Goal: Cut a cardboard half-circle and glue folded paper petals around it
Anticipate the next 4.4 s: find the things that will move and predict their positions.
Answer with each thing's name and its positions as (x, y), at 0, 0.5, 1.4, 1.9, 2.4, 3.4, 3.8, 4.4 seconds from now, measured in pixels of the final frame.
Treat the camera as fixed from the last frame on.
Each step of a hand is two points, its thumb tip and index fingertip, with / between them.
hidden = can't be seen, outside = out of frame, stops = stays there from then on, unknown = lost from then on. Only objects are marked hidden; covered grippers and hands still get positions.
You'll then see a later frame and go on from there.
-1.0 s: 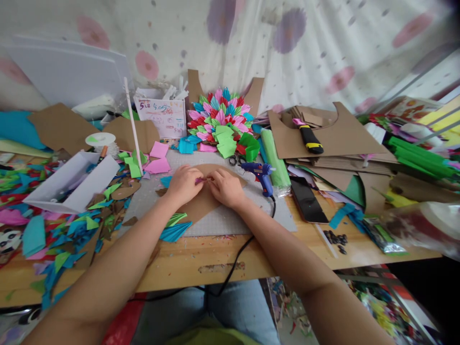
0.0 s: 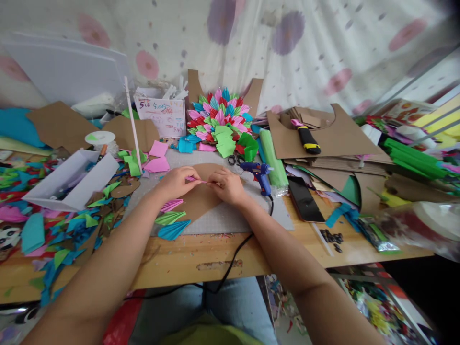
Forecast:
pink paper petal: (198, 180) (207, 176) (204, 185) (204, 183) (210, 171) (198, 180) (193, 185) (201, 171)
left hand: (201, 181)/(199, 183) (184, 168)/(184, 163) (201, 184)/(201, 186) (201, 181)/(199, 184) (175, 163)/(175, 163) (194, 174)/(191, 172) (197, 175)/(193, 171) (197, 165)/(193, 164)
right hand: (209, 182)/(208, 185) (219, 180)/(218, 183) (208, 186)/(205, 188) (210, 184)/(210, 188) (221, 176)/(222, 180) (207, 182)/(208, 183) (204, 189)/(203, 192) (208, 180)/(211, 183)

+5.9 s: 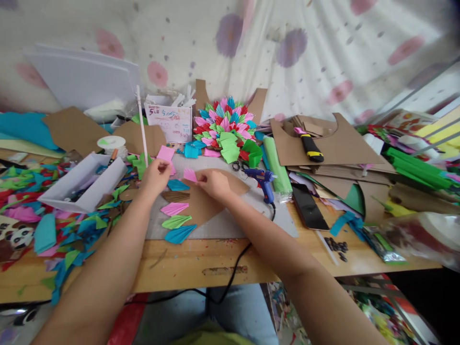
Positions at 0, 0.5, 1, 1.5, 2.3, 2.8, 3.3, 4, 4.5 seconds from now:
pink paper petal: (190, 175) (184, 177) (184, 177) (184, 181) (165, 169) stops
blue hot glue gun: (264, 180) (264, 180) (264, 180) (264, 180) (264, 180) (266, 166) (213, 174) (211, 177) (211, 177)
left hand: (171, 166)/(169, 165) (167, 167)/(168, 166) (172, 167)/(172, 168) (188, 182)/(190, 181) (170, 168)/(171, 168) (170, 169)/(171, 169) (173, 170)/(173, 170) stops
right hand: (197, 183)/(201, 185) (190, 185)/(193, 182) (190, 186)/(193, 184) (190, 184)/(194, 184) (265, 171)/(270, 169) (257, 174)/(260, 176) (207, 180)/(215, 184) (204, 184)/(213, 182) (204, 184)/(212, 181)

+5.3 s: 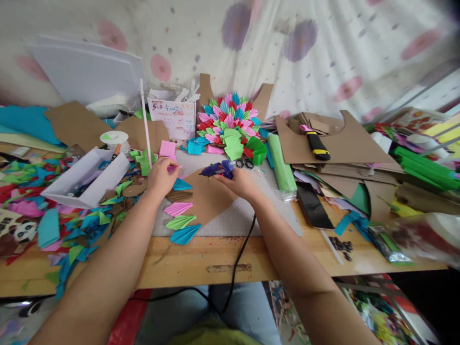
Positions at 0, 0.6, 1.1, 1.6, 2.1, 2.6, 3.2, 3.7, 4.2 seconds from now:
pink paper petal: (172, 169) (175, 169) (179, 170) (186, 175) (188, 169) (189, 168) (186, 174) stops
blue hot glue gun: (221, 170) (265, 172) (268, 177) stops
left hand: (178, 167)/(178, 167) (179, 168)/(179, 168) (186, 170)/(185, 170) (189, 174)/(193, 174) (190, 172)/(193, 164) (183, 168)/(180, 160) (180, 173)/(181, 162) (179, 171)/(179, 162) (177, 168)/(178, 164)
right hand: (215, 176)/(224, 178) (257, 175)/(261, 180) (265, 163)/(275, 154) (198, 175)/(197, 176) (198, 177)/(199, 178) (201, 178)/(200, 179) (197, 181)/(197, 182) stops

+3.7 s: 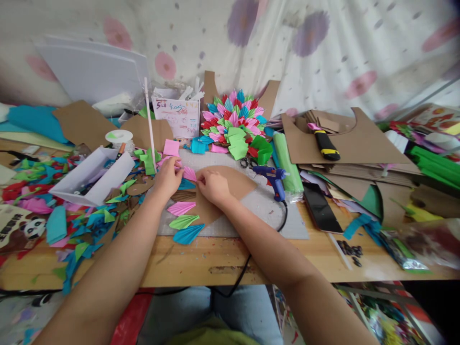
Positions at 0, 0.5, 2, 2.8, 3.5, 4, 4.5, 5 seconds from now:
left hand: (182, 170)/(182, 161) (181, 167)/(182, 163) (191, 178)/(197, 171) (191, 177)/(196, 171) (192, 181)/(195, 165) (183, 172)/(189, 166) (184, 172)/(191, 167) (175, 166)/(180, 159)
right hand: (200, 181)/(200, 182) (198, 181)/(200, 181) (199, 179)/(199, 179) (199, 180)/(198, 180) (201, 181)/(200, 180) (199, 180)/(200, 180) (201, 180)/(200, 181) (212, 171)/(212, 172)

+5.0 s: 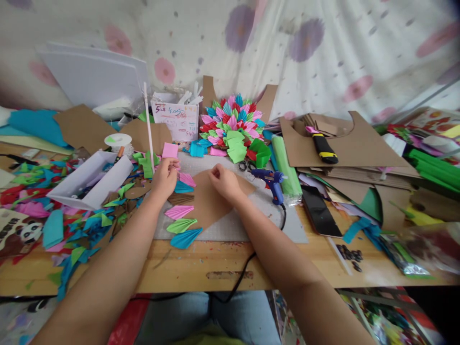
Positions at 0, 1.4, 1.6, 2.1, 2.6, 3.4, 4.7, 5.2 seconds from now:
left hand: (173, 169)/(179, 162) (173, 165)/(177, 161) (174, 165)/(177, 161) (199, 184)/(208, 175) (209, 192)/(213, 190) (211, 189)/(211, 190) (210, 186)/(211, 186) (210, 185)/(211, 187)
right hand: (211, 175)/(210, 175) (227, 168)/(228, 168) (230, 166)/(229, 166) (238, 188)/(222, 187) (222, 189)/(220, 187) (222, 189)/(220, 189) (223, 186)/(219, 186) (223, 184)/(219, 186)

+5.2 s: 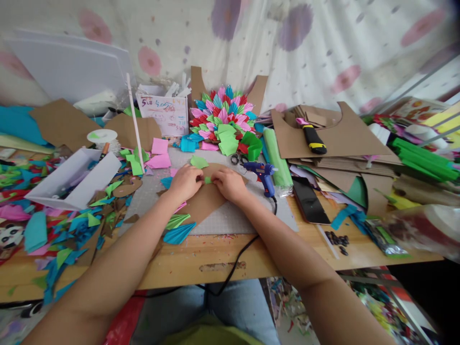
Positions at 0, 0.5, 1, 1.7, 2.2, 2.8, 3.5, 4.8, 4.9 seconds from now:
green paper petal: (207, 179) (208, 179) (208, 181) (203, 178) (201, 176) (196, 177) (203, 175) (215, 166) (216, 166)
flat green paper piece: (198, 163) (198, 163) (198, 163) (198, 163) (198, 163) (198, 163) (198, 163) (202, 154) (203, 154)
left hand: (201, 180)/(202, 182) (202, 180)/(202, 182) (201, 180)/(203, 181) (206, 180)/(208, 179) (203, 177)/(205, 179) (203, 179)/(201, 180) (204, 176)/(203, 162) (207, 157)/(205, 164) (202, 153)/(201, 160)
right hand: (215, 179)/(211, 181) (215, 179)/(212, 180) (215, 179)/(211, 180) (213, 178)/(210, 178) (211, 178)/(206, 175) (212, 180)/(207, 180) (218, 176)/(215, 179) (227, 174)/(225, 176) (227, 174)/(225, 176)

